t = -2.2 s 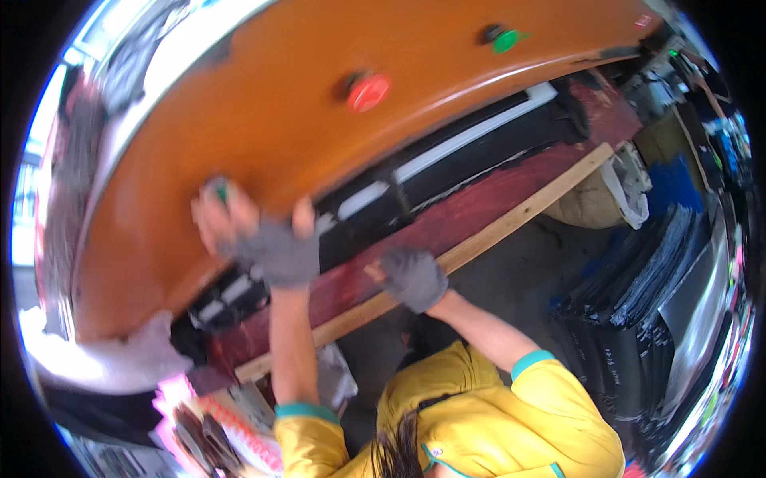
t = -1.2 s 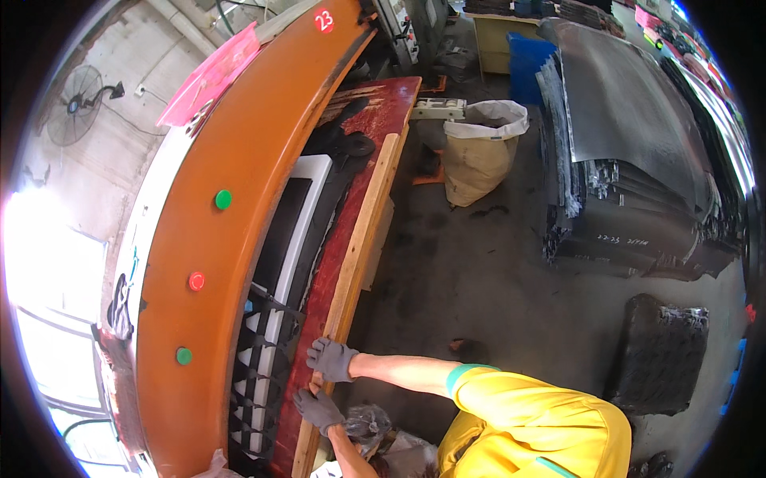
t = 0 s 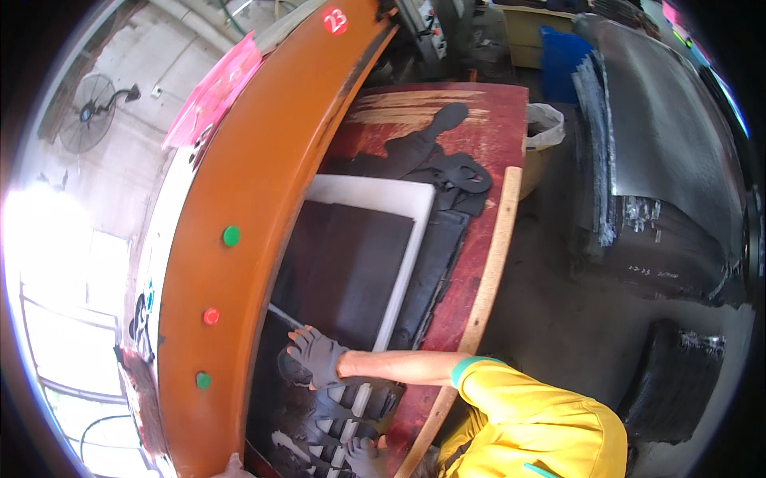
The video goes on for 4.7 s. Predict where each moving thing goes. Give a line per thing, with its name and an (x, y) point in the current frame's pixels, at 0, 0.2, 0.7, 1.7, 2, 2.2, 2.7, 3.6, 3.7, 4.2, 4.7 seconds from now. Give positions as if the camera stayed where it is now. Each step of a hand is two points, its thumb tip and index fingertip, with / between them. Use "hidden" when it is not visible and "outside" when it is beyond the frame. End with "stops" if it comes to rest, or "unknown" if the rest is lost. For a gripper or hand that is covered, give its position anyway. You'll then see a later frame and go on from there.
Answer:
blue metal cutting die marked 240: (294, 364) (296, 369) (315, 367) (355, 265) stops
black rubber sheet with cutouts: (293, 412) (283, 416) (267, 403) (285, 400) (288, 399) (287, 400) (287, 407) (277, 416) (272, 412) (264, 435) (267, 430)
bunch of black cut sole pieces: hidden hidden hidden (325, 371) (290, 310) (256, 303) (315, 398) (298, 427) (278, 415) (283, 457) (291, 465)
left hand: (377, 440)/(368, 443) (367, 443)/(369, 451) (401, 454)/(401, 465) (370, 389)/(369, 379) (370, 384)/(372, 374) (384, 411)/(373, 408) (361, 420)/(353, 412) (340, 443)/(335, 439) (364, 432)/(359, 427) outside outside/(317, 475)
right hand: (314, 384)/(290, 346) (315, 389)/(286, 358) (337, 388)/(312, 373) (373, 369)/(343, 360) (290, 285)/(290, 281) (257, 292)/(248, 282) (355, 414)/(341, 415) (319, 433)/(308, 431) (271, 411)/(267, 407) (316, 465)/(299, 473) (320, 472)/(299, 476)

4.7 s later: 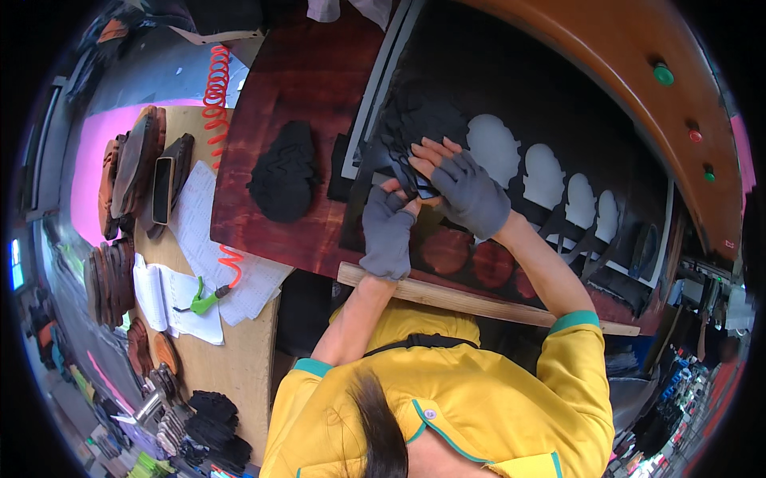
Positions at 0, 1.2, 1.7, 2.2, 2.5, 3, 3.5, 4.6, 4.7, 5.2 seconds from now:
bunch of black cut sole pieces: (421, 137) (483, 144) (472, 250) (441, 281) (442, 282) (455, 286) (467, 301) (286, 170) (286, 155) (281, 160)
left hand: (415, 200)/(402, 178) (478, 160)/(470, 135) (430, 253)/(424, 199) (434, 240)/(436, 238) (447, 234)/(448, 233) (451, 228)/(446, 234) (449, 229)/(439, 233) (256, 175)/(243, 176) (264, 164)/(239, 173) (343, 222)/(330, 215)
right hand: (430, 193)/(416, 162) (524, 117)/(510, 120) (491, 324)/(454, 221) (433, 338)/(432, 288) (433, 342)/(430, 288) (446, 353)/(444, 275) (439, 353)/(451, 291) (482, 222)/(489, 195) (482, 217)/(490, 195) (595, 259)/(603, 261)

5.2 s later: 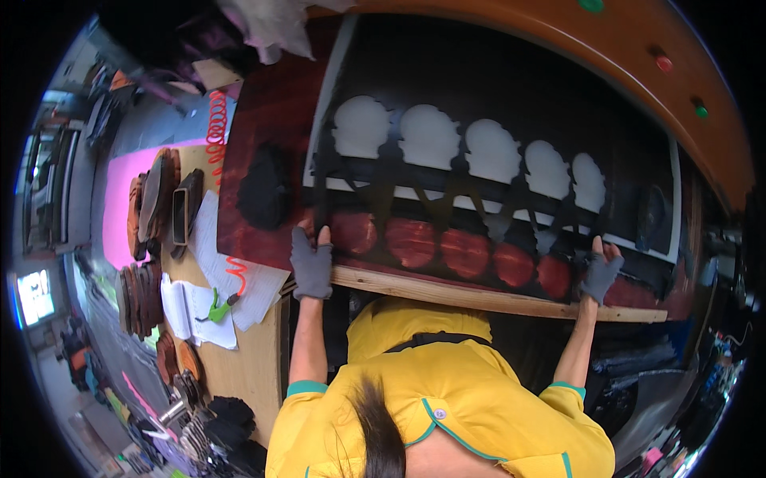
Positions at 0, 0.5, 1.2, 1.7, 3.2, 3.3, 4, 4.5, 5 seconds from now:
blue metal cutting die marked 240: (651, 215) (651, 215) (652, 206) (634, 180) (386, 79) (388, 72) hidden hidden (382, 76)
red sliding press table with wooden rail: (476, 257) (476, 257) (476, 257) (476, 257) (419, 217) (422, 218) (465, 155) (470, 145) (421, 240)
black rubber sheet with cutouts: (485, 105) (508, 140) (498, 143) (492, 137) (496, 131) stops
left hand: (323, 229)/(313, 225) (282, 265)/(281, 280) (338, 161)/(326, 147) (336, 164)/(331, 149) (363, 135)/(349, 107) (363, 115)/(348, 96) (425, 169)/(417, 166) (434, 168)/(423, 169) (388, 122)/(346, 92)
right hand: (597, 237)/(609, 240) (611, 260)/(602, 270) (638, 195)/(671, 197) (625, 195)/(653, 153) (384, 127)/(417, 87) (382, 115)/(430, 77) (477, 144)/(522, 115) (451, 167)/(462, 171) (392, 136)/(419, 95)

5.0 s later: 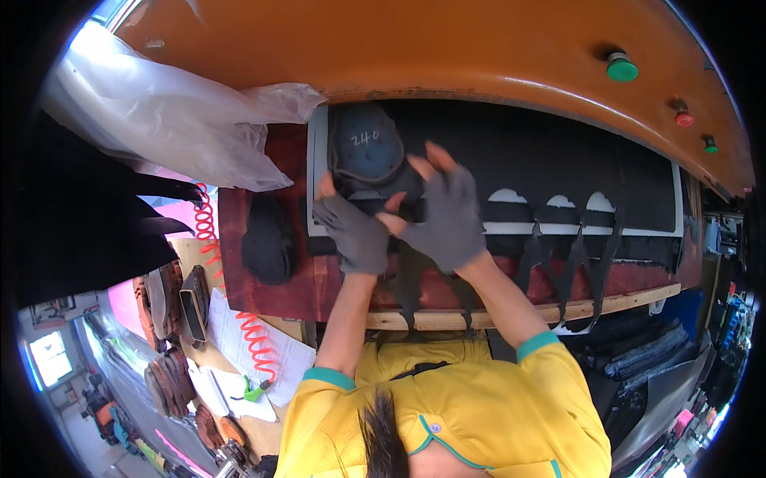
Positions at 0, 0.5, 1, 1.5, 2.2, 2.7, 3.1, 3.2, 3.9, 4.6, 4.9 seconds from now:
blue metal cutting die marked 240: (366, 143) (393, 165) (445, 195) (444, 161) hidden hidden (383, 207) (383, 207) (466, 302) (475, 222) hidden
red sliding press table with wooden rail: (467, 293) (467, 293) (467, 293) (463, 320) (478, 264) (468, 274) (442, 373) (442, 373) (442, 373) (457, 349) (481, 297)
left hand: (384, 193)/(331, 173) (382, 233)/(367, 239) (403, 254)/(380, 240) (398, 205)/(380, 188) (417, 282)/(409, 276) (426, 272)/(413, 274) (402, 259)/(359, 242) (393, 239)/(342, 213) (400, 297)/(383, 295) (405, 250)/(375, 236) (426, 257)/(402, 237)
right hand: (394, 215)/(415, 165) (413, 214)/(409, 143) (444, 248)/(469, 202) (437, 211)/(489, 161) (443, 302)/(463, 280) (455, 273)/(468, 276) (427, 286)/(455, 264) (403, 260)/(437, 219) (455, 319)/(493, 245) (470, 244)/(513, 209) (490, 187)/(649, 187)

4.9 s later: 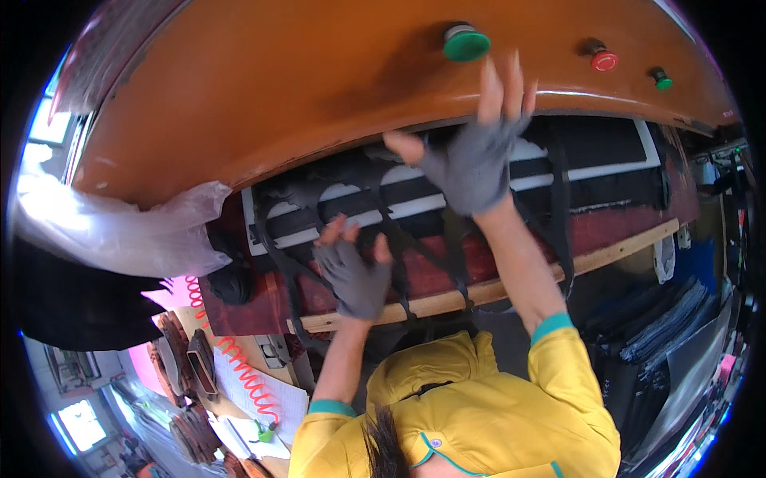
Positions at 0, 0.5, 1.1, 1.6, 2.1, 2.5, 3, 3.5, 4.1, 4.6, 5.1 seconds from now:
blue metal cutting die marked 240: hidden hidden hidden (398, 189) (446, 208) (473, 223) (476, 192) (498, 137) stops
red sliding press table with wooden rail: (445, 261) (457, 212) (467, 227) (455, 341) (455, 341) (455, 341) (455, 341) (486, 256) (474, 215) (470, 221) (492, 344)
left hand: (383, 237)/(355, 222) (422, 253)/(415, 250) (435, 263)/(423, 271) (407, 231)/(369, 206) (436, 276)/(400, 258) (433, 274)/(392, 257) (428, 250)/(398, 234) (481, 124)/(453, 77) (429, 258)/(415, 239) (435, 253)/(424, 263) (452, 235)/(417, 206)
right hand: (385, 137)/(478, 60) (450, 255)/(459, 229) (454, 254)/(467, 254) (405, 227)/(400, 170) (468, 244)/(458, 176) (482, 257)/(491, 190) (488, 240)/(512, 193) (478, 273)/(490, 252) (461, 260)/(469, 254) (462, 250)/(473, 248) (467, 224)/(494, 173)

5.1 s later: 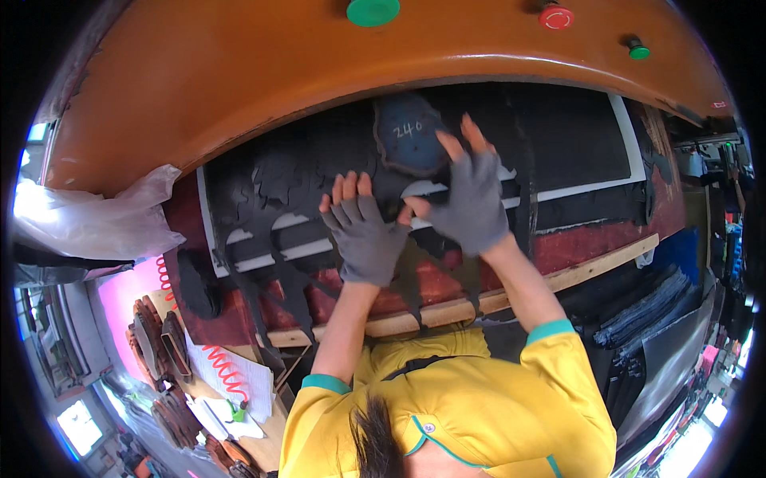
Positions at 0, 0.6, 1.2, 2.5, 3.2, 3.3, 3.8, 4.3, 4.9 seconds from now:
blue metal cutting die marked 240: (409, 134) (403, 200) (491, 176) hidden hidden hidden (463, 109) (475, 183) (478, 215)
red sliding press table with wooden rail: (433, 280) (433, 280) (433, 280) (449, 197) (408, 193) (400, 192) (407, 271) (432, 334) (432, 334)
black rubber sheet with cutouts: (365, 155) (365, 155) (365, 155) (365, 155) (365, 155) (365, 155) (365, 155) (365, 155) (361, 250)
left hand: (403, 208)/(363, 179) (393, 267)/(358, 233) (411, 275)/(375, 240) (410, 31)/outside (363, 228)/(348, 224) (369, 228)/(353, 227) (398, 286)/(377, 275) (430, 290)/(400, 256) (412, 373)/(403, 355)
right hand: (418, 197)/(446, 142) (403, 244)/(405, 179) (484, 227)/(501, 152) (428, 219)/(439, 213) (428, 192)/(441, 192) (430, 193)/(441, 192) (464, 266)/(471, 265) (476, 230)/(470, 172) (479, 262)/(476, 209)

